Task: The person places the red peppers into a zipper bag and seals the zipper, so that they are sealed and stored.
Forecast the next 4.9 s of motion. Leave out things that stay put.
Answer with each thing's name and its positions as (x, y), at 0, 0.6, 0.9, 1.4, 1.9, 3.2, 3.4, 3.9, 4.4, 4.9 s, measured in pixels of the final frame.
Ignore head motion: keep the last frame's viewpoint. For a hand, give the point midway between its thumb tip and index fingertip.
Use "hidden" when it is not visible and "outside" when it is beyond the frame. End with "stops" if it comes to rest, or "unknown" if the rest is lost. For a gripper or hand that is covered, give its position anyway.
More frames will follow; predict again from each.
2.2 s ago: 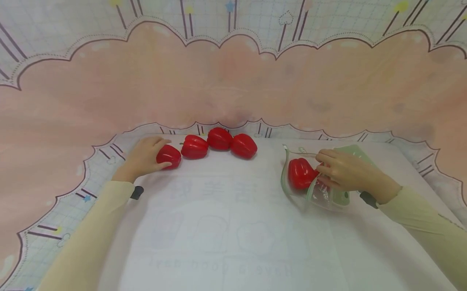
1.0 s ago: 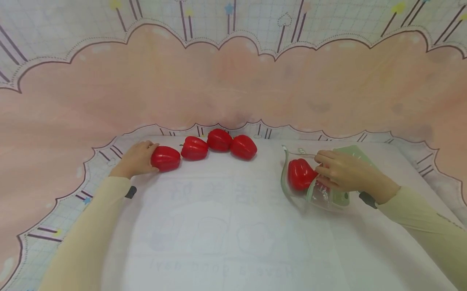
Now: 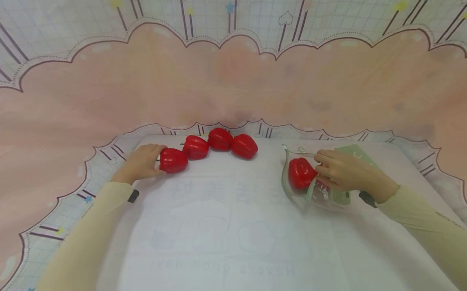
red bell pepper: (301, 173) (301, 173) (301, 173) (301, 173) (301, 173) (301, 173) (301, 173) (307, 174) (310, 174) (312, 175)
red bell pepper: (173, 160) (178, 162) (185, 161) (201, 162) (223, 164) (273, 168) (277, 169) (282, 170) stops
left hand: (161, 160) (166, 161) (173, 161) (190, 161) (212, 164) (262, 168) (266, 168) (271, 167) stops

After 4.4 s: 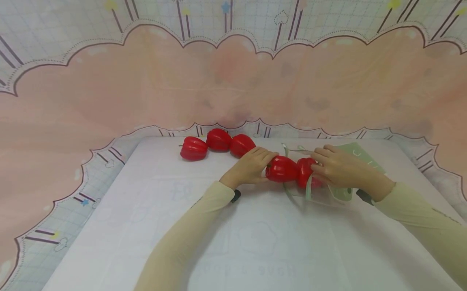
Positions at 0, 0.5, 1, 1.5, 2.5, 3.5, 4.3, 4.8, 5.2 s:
red bell pepper: (309, 173) (311, 173) (314, 174) (316, 175) (314, 178) stops
red bell pepper: (282, 169) (284, 168) (289, 168) (293, 168) (294, 169) (293, 176) stops
left hand: (271, 167) (273, 167) (278, 168) (282, 168) (288, 170) (278, 172) (245, 160) (211, 149) (196, 146)
right hand: (308, 174) (309, 172) (309, 169) (309, 167) (300, 165) (301, 165) stops

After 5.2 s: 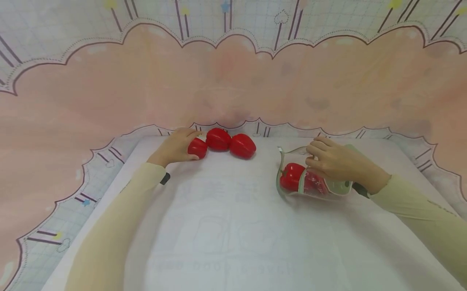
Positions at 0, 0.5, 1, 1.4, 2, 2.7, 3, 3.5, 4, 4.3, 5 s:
red bell pepper: (196, 148) (194, 149) (193, 148) (194, 149) (200, 153) (205, 157) (205, 157) (207, 158) (212, 160) (216, 161) (233, 163)
left hand: (196, 146) (186, 146) (182, 148) (182, 150) (187, 153) (192, 157) (193, 158) (195, 158) (200, 160) (205, 161) (221, 163)

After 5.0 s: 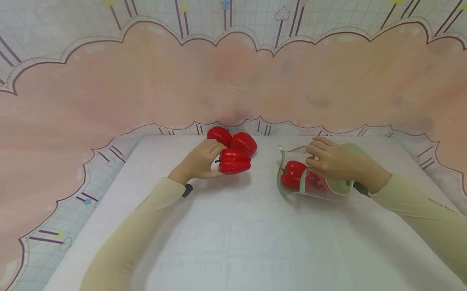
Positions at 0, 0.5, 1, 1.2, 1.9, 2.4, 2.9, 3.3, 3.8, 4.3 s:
red bell pepper: (317, 179) (317, 179) (317, 179) (320, 180) (328, 181) (334, 182) (338, 183) (343, 185) stops
red bell pepper: (294, 175) (294, 175) (294, 175) (297, 175) (304, 177) (311, 179) (314, 180) (317, 181) stops
red bell pepper: (234, 162) (254, 166) (267, 170) (269, 171) (278, 172) (283, 172) (288, 171) (290, 171) stops
left hand: (222, 162) (240, 165) (253, 169) (256, 170) (265, 170) (271, 170) (276, 170) (281, 169) stops

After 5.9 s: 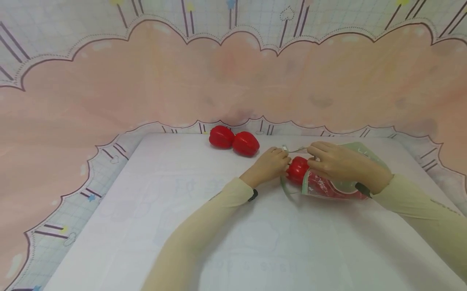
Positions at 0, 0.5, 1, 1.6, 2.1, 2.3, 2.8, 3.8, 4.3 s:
left hand: (283, 167) (276, 165) (262, 156) (234, 140) (218, 134) (214, 133) (214, 134) stops

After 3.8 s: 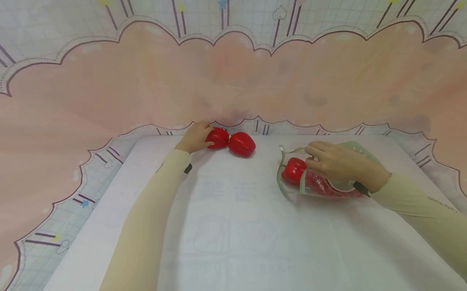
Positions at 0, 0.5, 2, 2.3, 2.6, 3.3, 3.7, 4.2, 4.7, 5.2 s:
red bell pepper: (217, 138) (217, 139) (218, 140) (217, 141) (217, 142) (217, 142) (214, 140) (210, 140) (215, 142) (233, 151)
left hand: (209, 138) (210, 139) (209, 140) (209, 140) (209, 141) (207, 140) (204, 139) (200, 140) (204, 143) (222, 150)

